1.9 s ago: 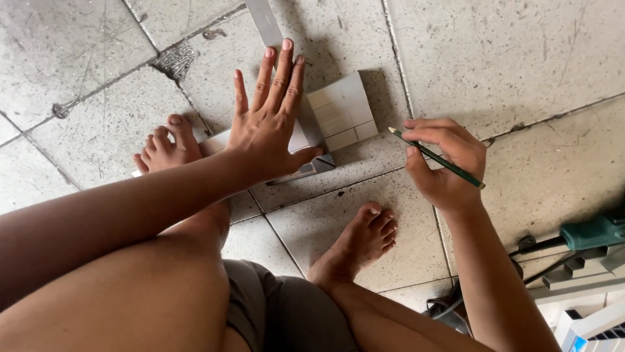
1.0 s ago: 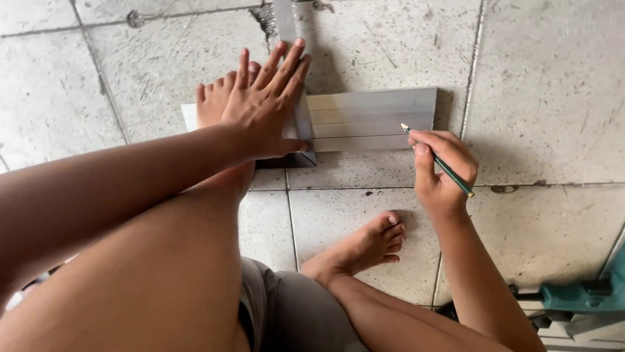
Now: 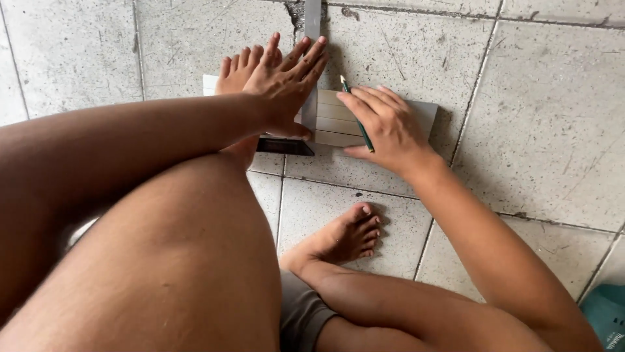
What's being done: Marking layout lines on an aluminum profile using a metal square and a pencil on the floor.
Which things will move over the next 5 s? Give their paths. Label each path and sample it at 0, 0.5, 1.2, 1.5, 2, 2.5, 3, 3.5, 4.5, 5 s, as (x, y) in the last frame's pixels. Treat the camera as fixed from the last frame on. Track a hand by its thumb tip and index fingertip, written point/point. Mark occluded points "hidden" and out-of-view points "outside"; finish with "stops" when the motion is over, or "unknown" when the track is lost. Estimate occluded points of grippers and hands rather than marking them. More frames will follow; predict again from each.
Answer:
green pencil: (357, 114) (356, 119) (355, 106) (347, 107) (348, 101) (325, 99) outside (348, 75) (338, 90) outside
metal try square: (311, 73) (315, 76) (263, 67) (263, 67) (263, 67) (263, 67) (263, 67) (263, 67) (303, 58) (306, 38)
flat aluminum profile: (322, 116) (318, 121) (320, 110) (316, 114) (306, 112) (291, 114) (286, 116) (299, 114) (307, 97) (307, 97)
left hand: (307, 143)/(328, 53) (306, 151)/(325, 60) (257, 136)/(255, 50) (249, 156)/(245, 53) (232, 134)/(227, 65) (227, 136)/(222, 67) (227, 126)/(214, 72) (239, 133)/(228, 66) (288, 148)/(287, 49) (292, 146)/(286, 45)
right hand: (349, 148)/(342, 90) (343, 153)/(337, 99) (341, 141)/(336, 86) (338, 140)/(325, 85) (337, 141)/(323, 84) (319, 140)/(307, 72) (299, 34)/outside (343, 82)/(325, 47) (329, 92)/(326, 79) outside

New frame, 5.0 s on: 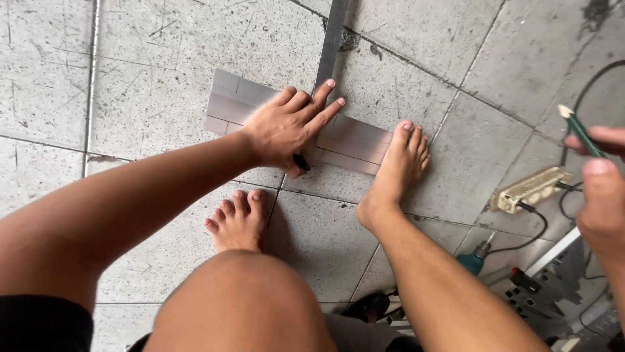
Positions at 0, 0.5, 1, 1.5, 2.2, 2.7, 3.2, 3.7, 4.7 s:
green pencil: (592, 147) outside (423, 174) (386, 149) (381, 149) (377, 147) (376, 147) (361, 180) (356, 166)
metal try square: (325, 78) (331, 82) (337, 88) (343, 93) (343, 98) (344, 96) (344, 95) (345, 92) (273, 68)
left hand: (300, 174)/(341, 96) (297, 175)/(341, 102) (299, 178)/(347, 102) (302, 184)/(359, 100) (306, 179)/(360, 100) (305, 177)/(360, 99) (305, 177)/(360, 100) (308, 179)/(357, 98) (241, 178)/(280, 76)
right hand: (579, 164)/(577, 134) (602, 213)/(610, 188) (412, 171)/(407, 155) (376, 150)/(373, 136) (372, 150)/(370, 138) (369, 147)/(365, 134) (366, 147)/(364, 135) (351, 175)/(346, 170) (346, 167)/(339, 154)

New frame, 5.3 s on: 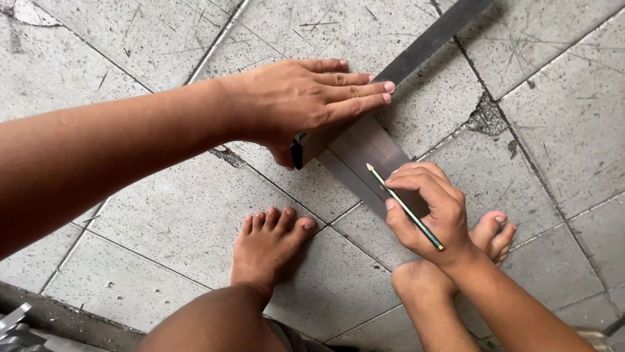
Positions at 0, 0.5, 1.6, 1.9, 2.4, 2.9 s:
green pencil: (404, 206) (392, 191) (377, 182) (344, 223) (566, 298) hidden
metal try square: (386, 80) (380, 83) (385, 79) (383, 78) (278, 65) (261, 57)
left hand: (275, 172)/(387, 100) (279, 168)/(383, 102) (284, 167)/(391, 95) (277, 172)/(387, 93) (247, 143)/(316, 26) (324, 190)/(388, 95)
right hand: (391, 207)/(389, 187) (380, 189)/(380, 168) (360, 174)/(360, 162) (334, 218)/(331, 207) (538, 294)/(523, 267) unknown

